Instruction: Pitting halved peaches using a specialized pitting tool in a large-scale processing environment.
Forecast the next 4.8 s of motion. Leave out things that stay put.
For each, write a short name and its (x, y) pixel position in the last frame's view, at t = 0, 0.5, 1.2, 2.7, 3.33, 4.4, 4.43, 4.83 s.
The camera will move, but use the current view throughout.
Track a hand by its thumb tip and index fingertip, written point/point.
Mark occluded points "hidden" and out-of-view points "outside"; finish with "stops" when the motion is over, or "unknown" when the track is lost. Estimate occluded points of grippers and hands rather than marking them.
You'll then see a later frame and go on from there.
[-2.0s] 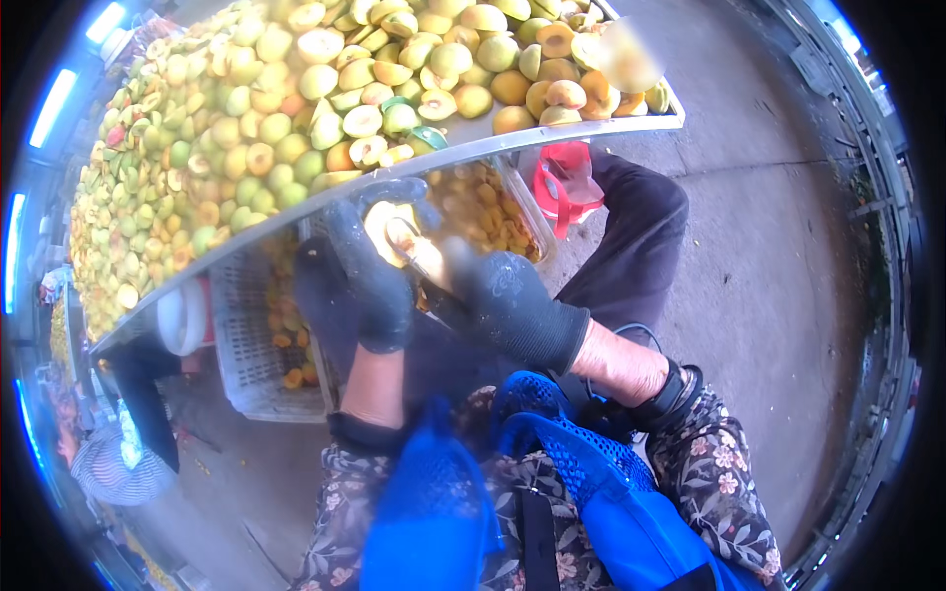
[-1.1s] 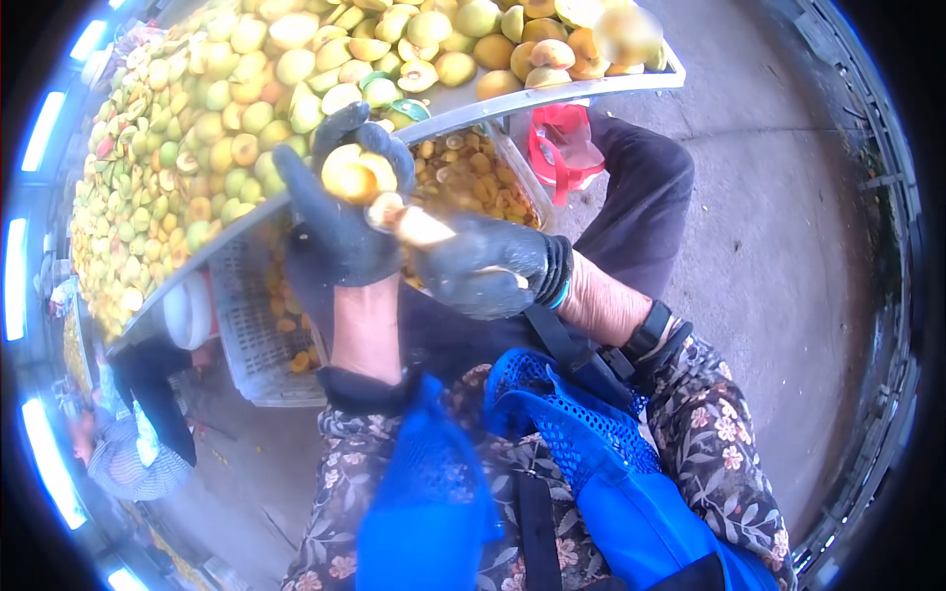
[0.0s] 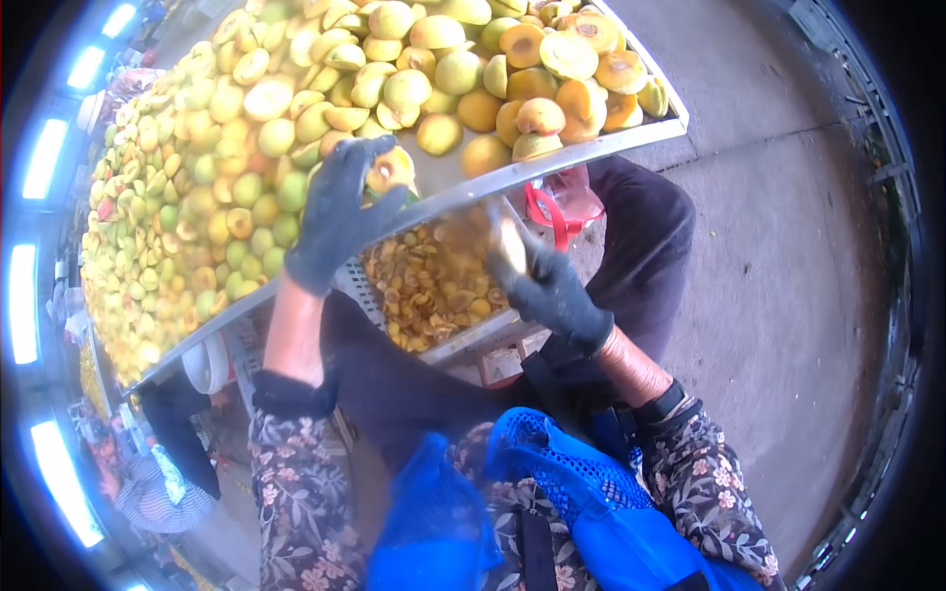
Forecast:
wooden-handled pitting tool: (510, 244) (418, 289) (393, 344) (383, 311) (375, 321) (379, 335) stops
yellow peach half: (390, 171) (364, 300) (354, 338) (359, 306) (338, 324) (349, 332) stops
left hand: (394, 187)/(391, 143) (381, 289)/(357, 229) (361, 318)/(342, 279) (337, 283)/(354, 250) (286, 309)/(319, 277) (361, 313)/(305, 282) (358, 312)/(305, 285) (285, 299)/(363, 301)
right hand: (493, 259)/(488, 241) (405, 317)/(408, 292) (415, 367)/(407, 350) (381, 345)/(373, 309) (407, 342)/(414, 333) (394, 359)/(406, 345) (396, 358)/(407, 344) (413, 352)/(411, 333)

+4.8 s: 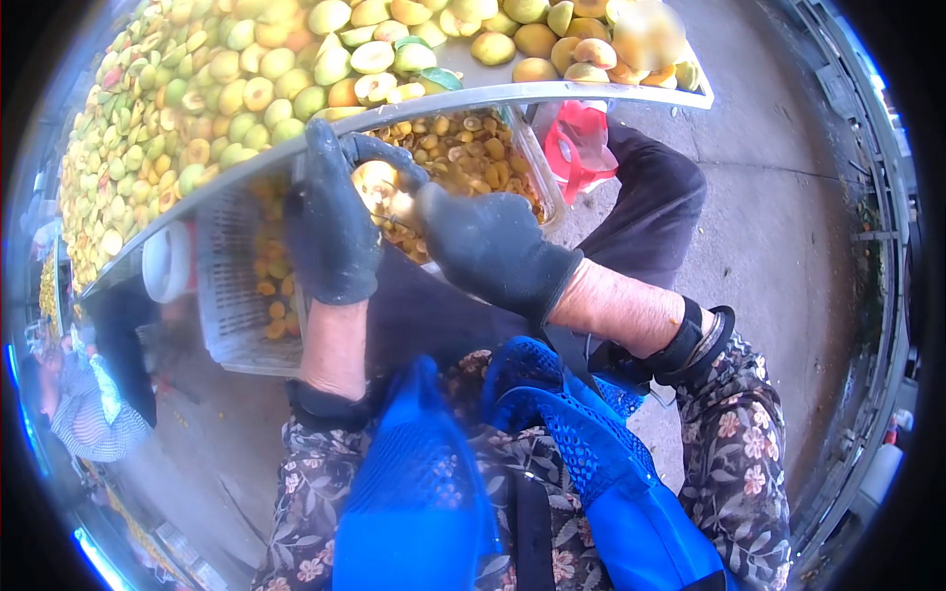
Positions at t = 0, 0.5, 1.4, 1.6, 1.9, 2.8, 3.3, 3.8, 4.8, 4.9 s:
wooden-handled pitting tool: (404, 201) (403, 209) (422, 205) (495, 201) (509, 216) (434, 149) (407, 168) (414, 174) (412, 187) (415, 189)
yellow peach half: (377, 189) (378, 182) (347, 179) (283, 195) hidden hidden hidden hidden hidden hidden
yellow peach half: (492, 49) (492, 49) (492, 49) (492, 49) (492, 49) (383, 119) (378, 135) (375, 141) (388, 136) (396, 139)
left hand: (314, 129)/(398, 155) (301, 136)/(384, 121) (312, 148)/(344, 136) (253, 174)/(260, 157) (446, 68)/(438, 41) (409, 108)/(385, 71) (373, 112)/(375, 92) (398, 116)/(381, 88) (312, 49)/(417, 90) (326, 45)/(419, 94)
right hand: (429, 233)/(435, 209) (418, 247)/(424, 212) (437, 235)/(415, 229) (497, 224)/(505, 217) (510, 235)/(520, 233) (437, 192)/(450, 151) (426, 214)/(432, 188) (419, 212)/(410, 192) (428, 226)/(431, 210) (432, 229)/(435, 204)

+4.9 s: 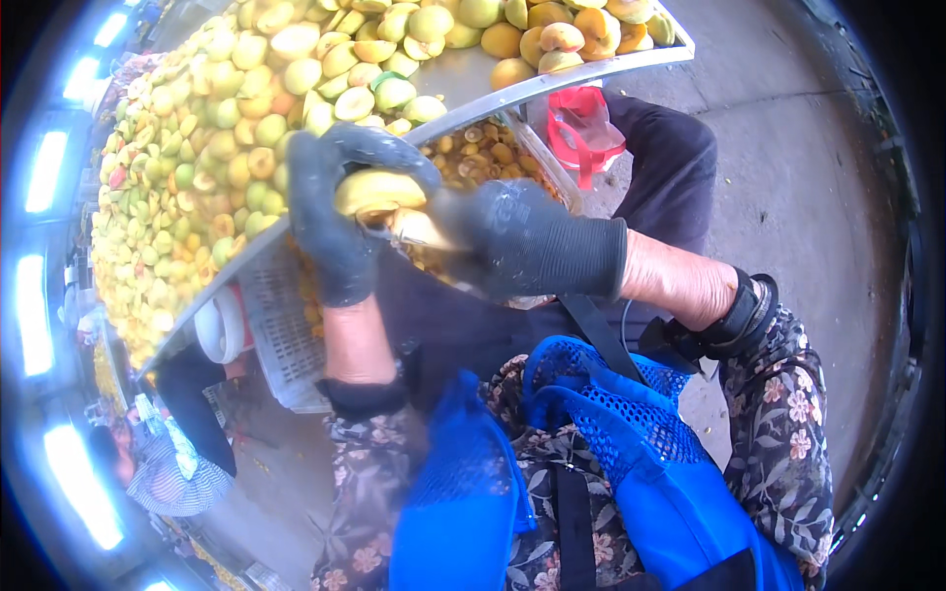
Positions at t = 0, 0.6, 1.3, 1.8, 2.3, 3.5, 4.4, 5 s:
wooden-handled pitting tool: (417, 228) (469, 183) (520, 202) (535, 178) (434, 144) (433, 205) (437, 243) (429, 247)
yellow peach half: (380, 195) (363, 168) hidden hidden hidden hidden hidden hidden
yellow-green peach half with red blush: (353, 103) (353, 103) (353, 103) (369, 84) (364, 147) (364, 194) (386, 257) (391, 241)
left hand: (287, 138)/(389, 147) (308, 162)/(356, 132) (302, 174)/(281, 160) (394, 129)/(370, 84) (415, 156)/(397, 131) (381, 187)/(376, 138) (350, 199)/(403, 196) (322, 194)/(382, 166)
right hand: (441, 260)/(440, 236) (474, 219)/(470, 220) (522, 227)/(530, 216) (526, 201)/(524, 207) (425, 181)/(431, 157) (437, 247)/(429, 219) (474, 264)/(472, 242) (455, 279)/(452, 247)

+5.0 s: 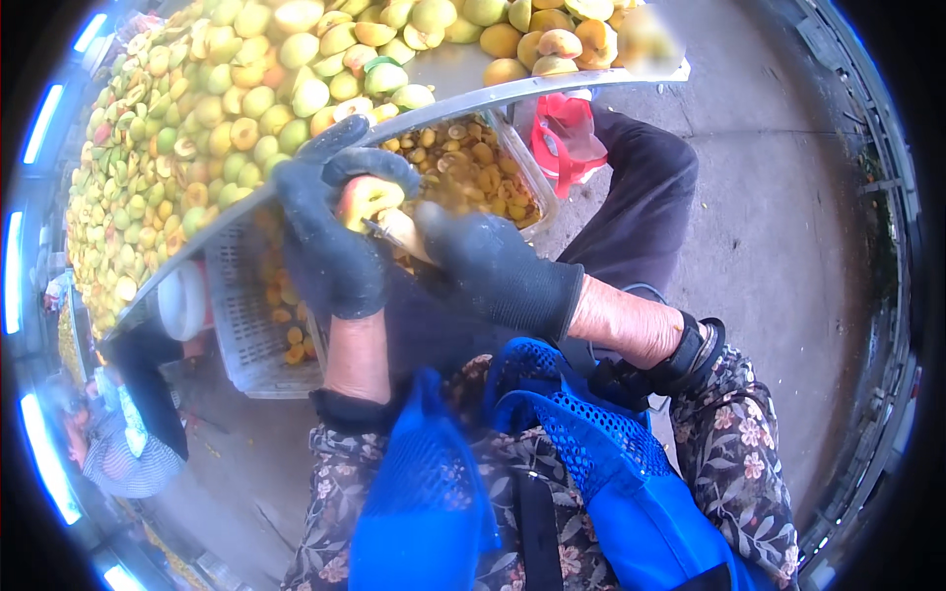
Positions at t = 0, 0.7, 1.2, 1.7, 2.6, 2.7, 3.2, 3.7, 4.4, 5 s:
wooden-handled pitting tool: (401, 232) (394, 206) (433, 222) (455, 153) (479, 190) (481, 194) (493, 213) (499, 226) (493, 231) (497, 205)
yellow-green peach half with red blush: (370, 204) (363, 177) (358, 211) (285, 236) (306, 238) (298, 257) (283, 263) hidden hidden hidden
left hand: (302, 161)/(365, 141) (318, 148)/(350, 132) (325, 183)/(355, 171) (270, 213)/(274, 198) (271, 236)/(286, 218) (261, 252)/(281, 227) (248, 279)/(260, 241) (265, 255)/(262, 249) (351, 117)/(343, 99) (351, 127)/(334, 90)
right hand: (423, 267)/(424, 235) (413, 232)/(415, 201) (438, 246)/(422, 231) (459, 160)/(462, 168) (478, 135)/(479, 148) (467, 155)/(478, 167) (496, 223)/(512, 233) (512, 233)/(523, 243) (496, 242)/(505, 249) (491, 229)/(495, 219)

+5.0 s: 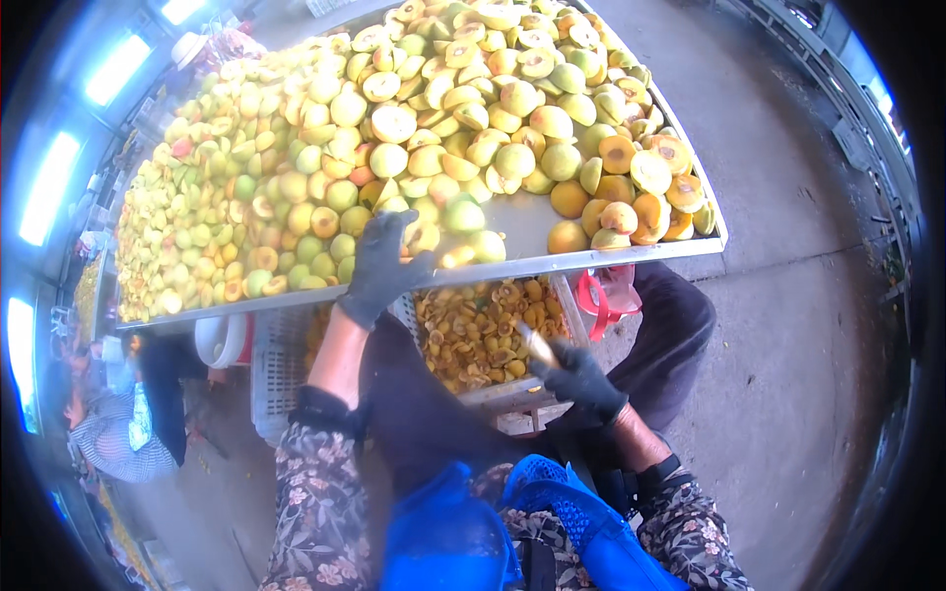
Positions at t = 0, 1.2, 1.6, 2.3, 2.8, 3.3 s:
wooden-handled pitting tool: (540, 347) (456, 348) (465, 340) (455, 336) (463, 350) (454, 369)
pale yellow peach half: (420, 236) (430, 335) (448, 331) (435, 321) (427, 333) (432, 340)
left hand: (428, 255)/(419, 217) (426, 324)/(430, 287) (456, 317)/(449, 286) (429, 284)/(453, 286) (448, 319)/(432, 293) (376, 310)/(430, 292)
right hand: (531, 369)/(536, 358) (471, 373)/(476, 361) (481, 371)/(490, 355) (473, 367)/(474, 350) (458, 377)/(474, 357) (453, 403)/(471, 378)

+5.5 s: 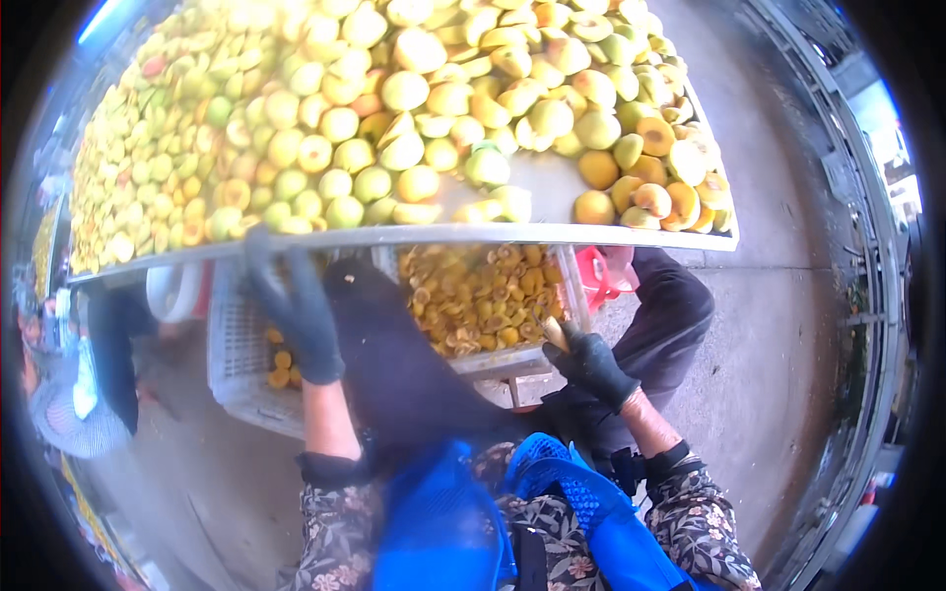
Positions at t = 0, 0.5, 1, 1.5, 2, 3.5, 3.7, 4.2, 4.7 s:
pale green peach half: (510, 204) (510, 204) (510, 204) (510, 204) (510, 204) (574, 214) (557, 195) stops
orange peach half: (594, 208) (594, 208) (594, 208) (594, 208) (594, 208) (594, 208) (604, 203) (560, 201) hidden
small yellow peach piece: (415, 214) (460, 197) (443, 199) hidden hidden hidden hidden hidden hidden
left hand: (295, 248)/(263, 232) (480, 206)/(477, 189) (464, 193)/(462, 181) (411, 201)/(421, 179) (503, 221)/(500, 199) (564, 224)/(574, 199) (606, 217)/(612, 197) (562, 212)/(572, 194) (650, 218)/(665, 192)

